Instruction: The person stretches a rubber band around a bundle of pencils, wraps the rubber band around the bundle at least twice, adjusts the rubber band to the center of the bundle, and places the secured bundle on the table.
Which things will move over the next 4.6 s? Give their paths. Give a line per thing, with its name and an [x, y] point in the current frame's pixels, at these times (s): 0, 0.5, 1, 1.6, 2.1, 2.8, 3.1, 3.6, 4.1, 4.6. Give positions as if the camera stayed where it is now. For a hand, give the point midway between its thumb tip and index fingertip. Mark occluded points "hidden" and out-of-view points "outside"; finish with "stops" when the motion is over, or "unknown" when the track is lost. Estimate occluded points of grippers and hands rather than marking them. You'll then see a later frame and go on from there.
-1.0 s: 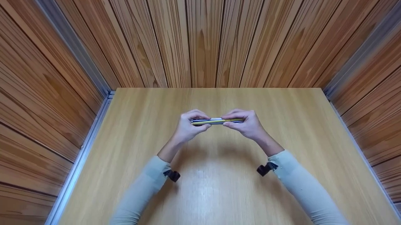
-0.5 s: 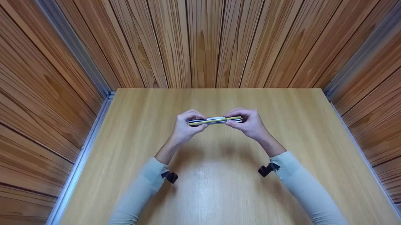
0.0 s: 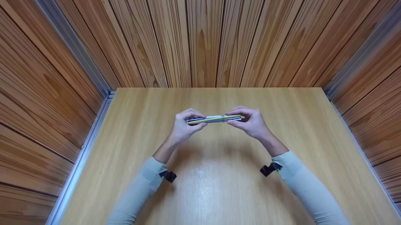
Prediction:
thin rubber band: [223, 119] [227, 118] [226, 119] [222, 122] [221, 121] [221, 123] [220, 124] [220, 123] [219, 125] [214, 120]
right hand: [229, 120] [230, 119] [230, 120] [224, 123] [224, 123] [224, 125] [223, 125] [225, 126] [220, 127] [226, 122]

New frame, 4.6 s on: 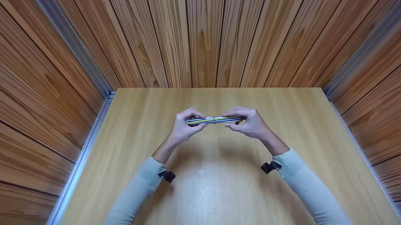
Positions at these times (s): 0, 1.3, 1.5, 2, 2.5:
bundle of colored pencils: [214, 120] [218, 114] [218, 117] [217, 127] [217, 130]
thin rubber band: [214, 120] [220, 114] [219, 117] [218, 127] [218, 130]
left hand: [208, 122] [210, 116] [209, 119] [206, 129] [206, 132]
right hand: [227, 122] [232, 114] [231, 117] [230, 127] [229, 130]

